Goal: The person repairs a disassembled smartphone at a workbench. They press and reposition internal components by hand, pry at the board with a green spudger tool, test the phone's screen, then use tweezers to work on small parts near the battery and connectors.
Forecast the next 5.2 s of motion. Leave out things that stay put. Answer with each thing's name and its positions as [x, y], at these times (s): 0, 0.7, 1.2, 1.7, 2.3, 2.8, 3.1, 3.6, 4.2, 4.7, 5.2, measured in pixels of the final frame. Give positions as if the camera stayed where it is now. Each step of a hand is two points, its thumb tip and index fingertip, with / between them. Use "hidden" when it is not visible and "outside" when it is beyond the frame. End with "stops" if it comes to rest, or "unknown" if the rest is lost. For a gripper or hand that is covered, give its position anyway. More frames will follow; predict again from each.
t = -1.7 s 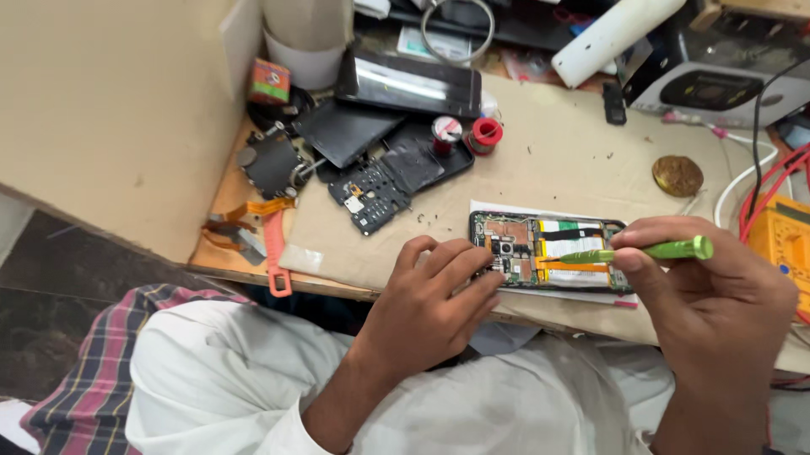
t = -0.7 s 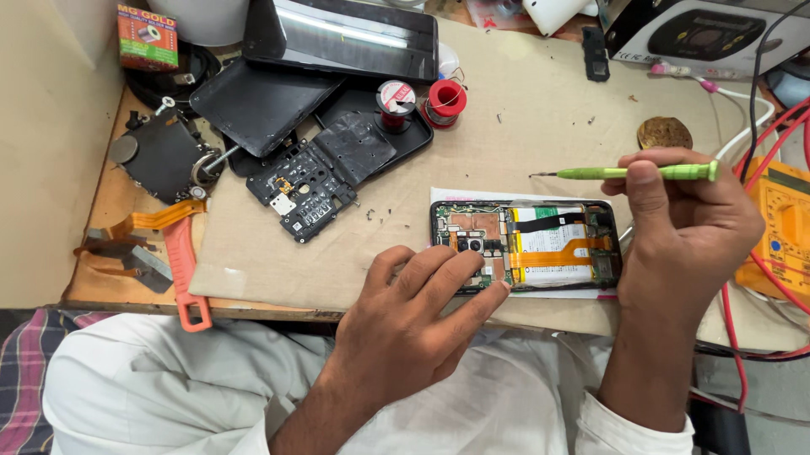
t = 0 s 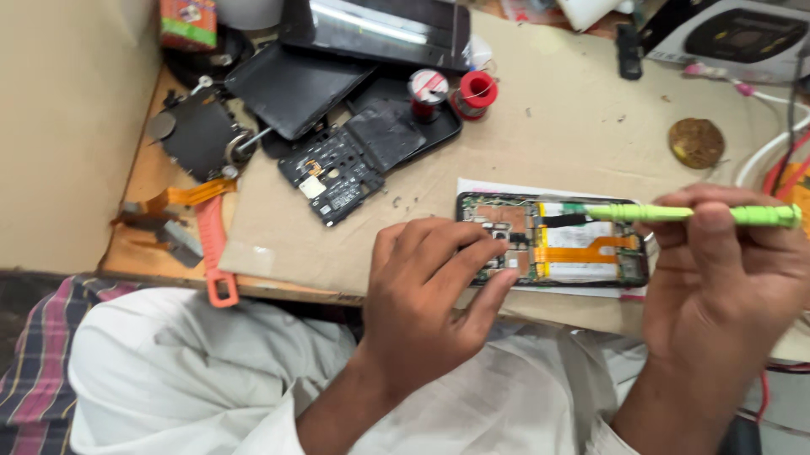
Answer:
green precision screwdriver: [683, 214] [625, 262] [629, 265] [632, 272] [671, 270] [639, 260] [631, 258] [586, 259] [591, 264] [598, 267] [597, 274]
left hand: [510, 276]/[498, 247] [498, 279]/[487, 257] [493, 274]/[491, 258] [495, 275]/[493, 259] [506, 299]/[514, 277] [497, 294]/[509, 275] [496, 294]/[509, 275] [499, 298]/[514, 273] [494, 300]/[513, 274] [501, 301]/[516, 277] [500, 304]/[520, 277]
right hand: [707, 211]/[699, 219] [647, 266]/[642, 271] [648, 270]/[646, 272] [638, 281]/[648, 280] [676, 274]/[686, 280] [640, 255]/[652, 253] [616, 257]/[642, 243] [577, 268]/[599, 233] [554, 276]/[616, 244] [547, 270]/[614, 231] [561, 286]/[626, 253]

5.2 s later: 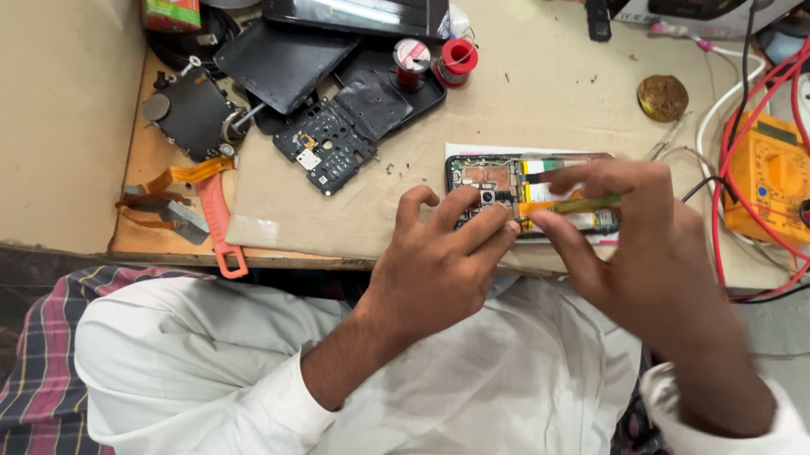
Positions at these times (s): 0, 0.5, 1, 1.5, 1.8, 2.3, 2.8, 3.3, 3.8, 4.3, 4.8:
green precision screwdriver: [577, 206] [591, 210] [620, 212] [630, 217] [612, 254] [597, 255] [603, 256] [568, 262] [617, 232] [610, 237] [612, 239]
left hand: [493, 249]/[510, 222] [499, 263]/[519, 235] [501, 264]/[521, 235] [501, 257]/[519, 231] [498, 257]/[517, 231] [504, 258]/[520, 234] [506, 255]/[512, 229] [489, 250]/[484, 233] [386, 203]/[380, 191] [380, 187]/[379, 169] [387, 179]/[385, 169]
right hand: [547, 221]/[601, 183] [564, 226]/[624, 184] [592, 219]/[655, 185] [612, 225]/[667, 213] [609, 255]/[649, 273] [593, 261]/[629, 281] [605, 263]/[636, 286] [572, 272]/[601, 299] [624, 246]/[650, 273] [617, 251]/[642, 276] [616, 250]/[643, 277]

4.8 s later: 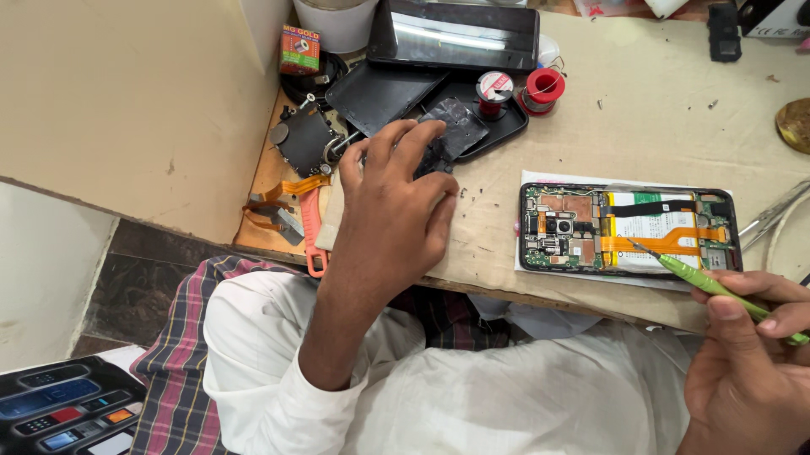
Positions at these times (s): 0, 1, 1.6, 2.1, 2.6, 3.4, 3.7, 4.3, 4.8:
green precision screwdriver: [715, 288] [721, 293] [762, 378] [739, 404] [738, 401] [747, 257] [725, 236] [685, 231] [673, 231]
left hand: [451, 202]/[450, 192] [507, 205]/[496, 196] [603, 317]/[563, 293] [599, 347]/[560, 320] [605, 347]/[569, 319] [568, 272]/[583, 251] stops
right hand: [720, 302]/[756, 339] [726, 301]/[778, 318] [786, 397]/outside [764, 415]/[780, 420] [762, 410]/[780, 420] [748, 260]/[782, 233] [703, 248]/[728, 203] [665, 242]/[690, 198] [639, 244]/[690, 202]

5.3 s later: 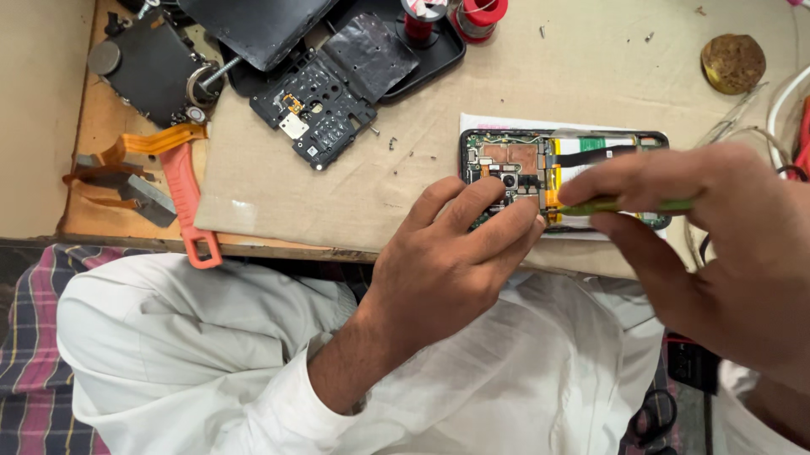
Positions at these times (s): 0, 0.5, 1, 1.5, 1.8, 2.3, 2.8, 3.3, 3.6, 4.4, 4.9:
green precision screwdriver: [623, 206] [645, 188] [606, 186] [626, 216] [649, 197] [624, 207] [609, 220] [643, 208] [718, 82] [605, 77] [605, 77]
left hand: [531, 238]/[530, 222] [528, 245]/[531, 226] [525, 243]/[523, 227] [522, 244]/[521, 228] [517, 249]/[534, 226] [537, 247]/[540, 227] [518, 233]/[525, 217] [529, 258]/[531, 244] [521, 280]/[551, 229] [503, 221]/[512, 114] [511, 236]/[512, 140]
right hand: [592, 216]/[646, 174] [594, 203]/[660, 162] [560, 211]/[611, 175] [592, 227]/[637, 198] [614, 224]/[695, 181] [629, 229]/[676, 197] [609, 212]/[653, 212] [626, 234]/[711, 235] [702, 119]/[780, 116] [605, 198]/[639, 144] [582, 238]/[597, 149]

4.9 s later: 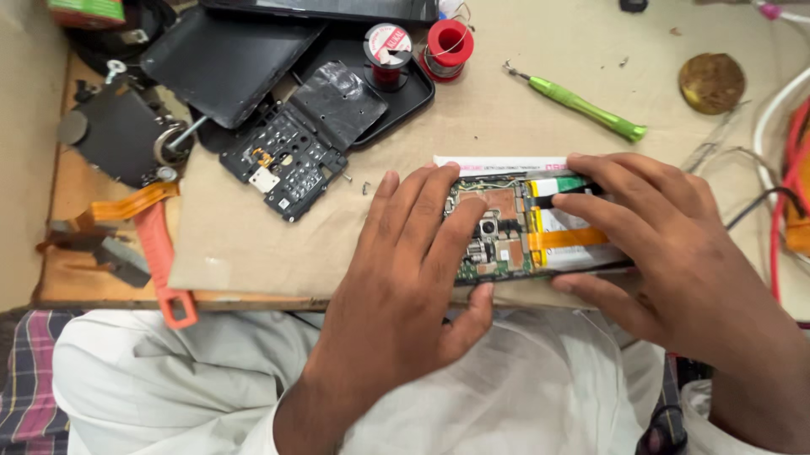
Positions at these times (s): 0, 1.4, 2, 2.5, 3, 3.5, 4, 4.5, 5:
opened smartphone with exposed battery: [547, 225] [491, 306] [446, 437] [451, 423] [454, 425] [457, 436] [470, 444] outside outside
left hand: [484, 290]/[475, 197] outside/[421, 383] outside outside outside outside outside outside outside
right hand: [561, 284]/[567, 195] outside/[482, 417] outside outside outside outside outside outside outside

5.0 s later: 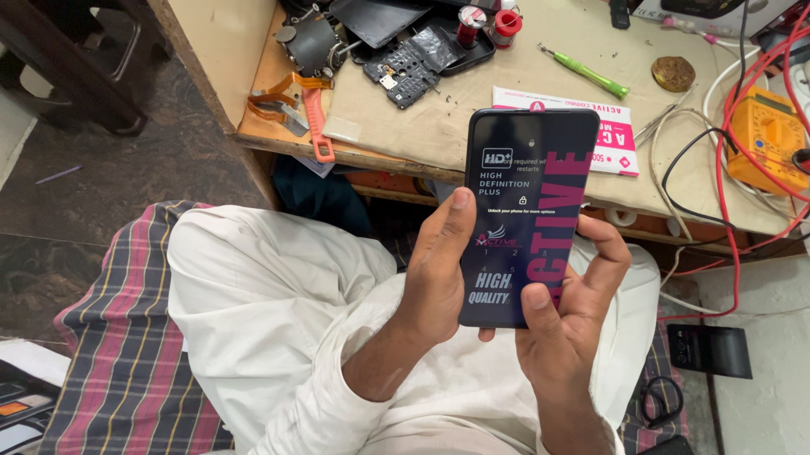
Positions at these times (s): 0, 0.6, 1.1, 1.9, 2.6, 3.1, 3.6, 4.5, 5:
opened smartphone with exposed battery: [526, 217] [504, 228] [506, 229] [510, 229] [521, 235] [523, 236] [470, 255] [444, 345] [457, 341]
left hand: [451, 189]/[520, 205] [427, 175]/[534, 189] [426, 176]/[536, 188] [430, 179]/[533, 201] [440, 182]/[545, 207] [444, 184]/[526, 195] [373, 206]/[497, 195] [366, 239]/[515, 238] [441, 273]/[533, 264]
right hand: [533, 287]/[585, 220] [567, 290]/[565, 220] [609, 284]/[565, 222] [621, 291]/[572, 222] [631, 298]/[584, 232] [640, 300]/[576, 235] [525, 329]/[495, 271] [444, 429]/[461, 339] [451, 417]/[469, 341]

